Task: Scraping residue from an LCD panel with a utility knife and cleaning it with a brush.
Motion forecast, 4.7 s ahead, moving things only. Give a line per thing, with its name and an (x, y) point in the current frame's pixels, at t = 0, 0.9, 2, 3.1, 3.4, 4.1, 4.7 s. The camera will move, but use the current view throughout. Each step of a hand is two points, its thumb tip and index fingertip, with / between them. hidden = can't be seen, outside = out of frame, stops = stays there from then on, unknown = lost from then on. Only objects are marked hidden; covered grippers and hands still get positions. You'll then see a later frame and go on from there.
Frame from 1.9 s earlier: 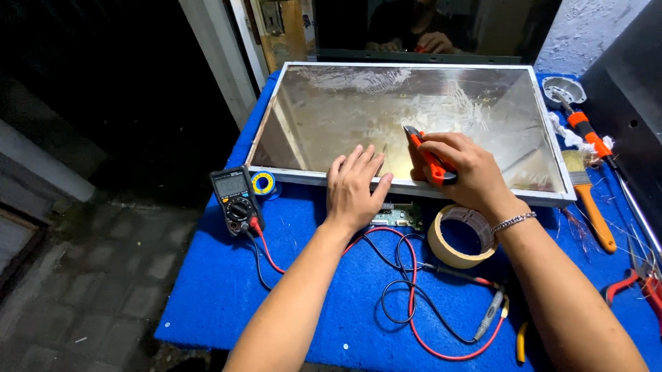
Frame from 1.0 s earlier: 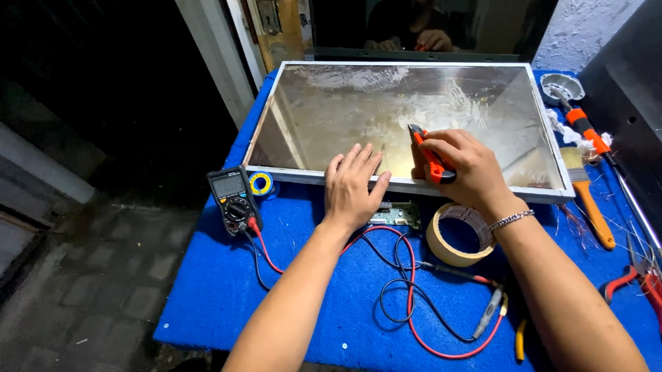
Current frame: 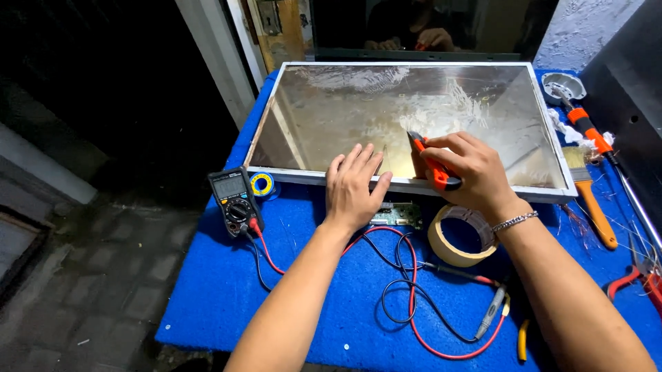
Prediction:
orange and black utility knife: (433, 162) (433, 160) (432, 162) (453, 139) (447, 141) (481, 131) (451, 138)
left hand: (392, 176)/(382, 156) (392, 176)/(383, 155) (391, 174)/(382, 154) (391, 172)/(381, 154) (386, 171)/(381, 148) (395, 155)/(373, 129) (396, 155)/(373, 129)
right hand: (428, 171)/(422, 156) (429, 169)/(423, 155) (432, 174)/(421, 154) (447, 157)/(443, 130) (443, 161)/(438, 134) (472, 149)/(473, 126) (452, 166)/(444, 137)

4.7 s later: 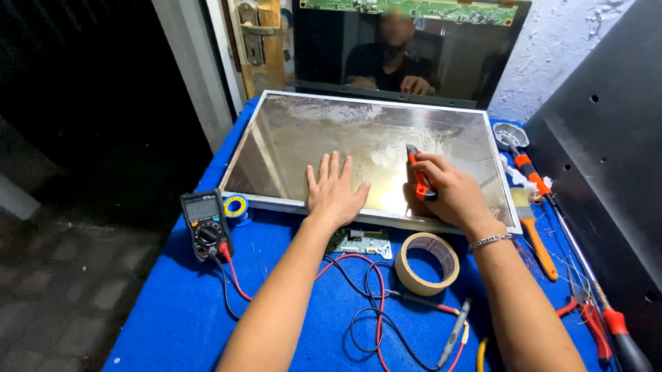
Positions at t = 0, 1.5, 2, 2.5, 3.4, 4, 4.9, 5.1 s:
orange and black utility knife: (419, 174) (440, 170) (418, 172) (395, 178) (388, 184) (389, 183) (391, 180) (396, 180)
right hand: (420, 199)/(413, 172) (436, 191)/(435, 157) (421, 202)/(413, 163) (391, 203)/(392, 163) (390, 216)/(386, 170) (394, 217)/(386, 169) (397, 211)/(387, 164) (399, 213)/(390, 166)

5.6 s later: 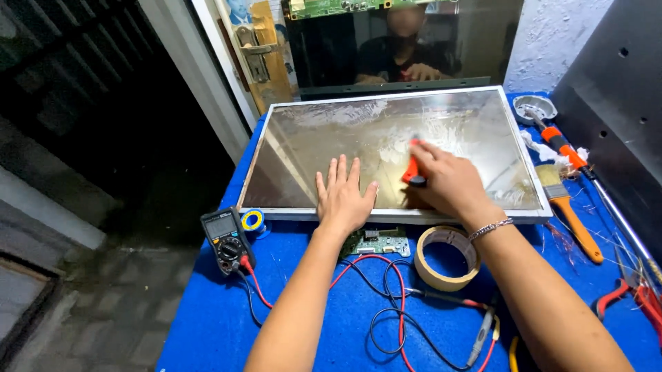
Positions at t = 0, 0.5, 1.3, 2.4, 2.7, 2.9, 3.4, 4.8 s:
orange and black utility knife: (415, 164) (417, 163) (408, 172) (410, 167) (411, 165) (412, 169) (416, 165) (429, 163)
right hand: (411, 192)/(410, 149) (417, 193)/(412, 151) (403, 203)/(402, 160) (411, 198)/(405, 156) (411, 198)/(407, 155) (415, 192)/(408, 158) (421, 196)/(414, 157) (444, 189)/(426, 152)

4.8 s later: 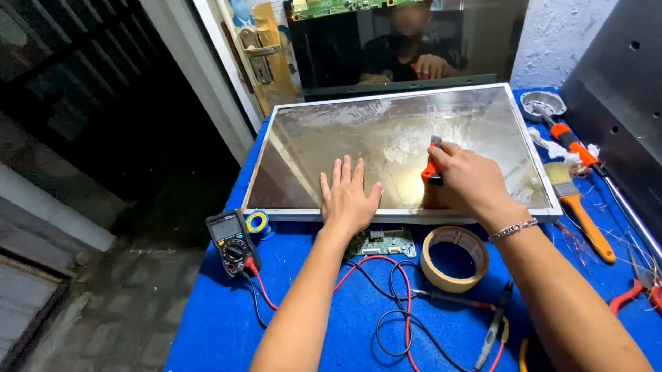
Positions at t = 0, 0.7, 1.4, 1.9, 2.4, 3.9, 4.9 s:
orange and black utility knife: (433, 162) (451, 156) (460, 152) (410, 176) (405, 173) (419, 165) (439, 158)
left hand: (380, 185)/(360, 162) (381, 186)/(361, 163) (381, 185)/(361, 163) (380, 187)/(364, 177) (381, 186)/(362, 164) (305, 173)/(273, 170) (306, 173)/(273, 169)
right hand: (449, 188)/(430, 151) (464, 194)/(448, 144) (469, 176)/(462, 150) (414, 204)/(406, 166) (413, 205)/(400, 164) (432, 193)/(414, 154) (455, 186)/(439, 149)

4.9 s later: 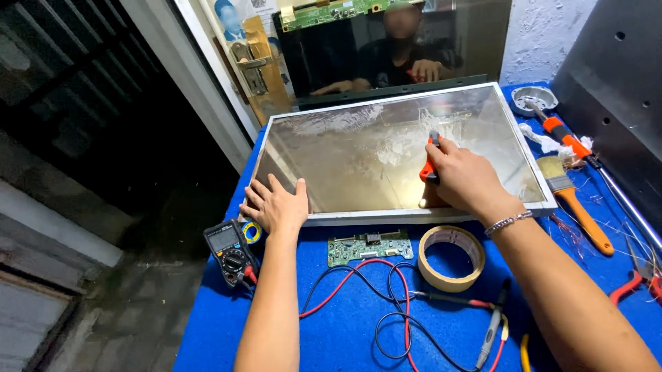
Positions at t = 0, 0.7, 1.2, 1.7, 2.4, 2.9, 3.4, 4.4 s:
orange and black utility knife: (431, 159) (439, 163) (413, 169) (409, 173) (394, 182) (392, 185) (388, 183) (395, 183)
right hand: (448, 186)/(430, 150) (450, 189)/(443, 160) (417, 203)/(410, 159) (416, 203)/(406, 163) (412, 207)/(389, 171) (409, 211)/(386, 176) (411, 203)/(380, 172) (411, 213)/(388, 169)

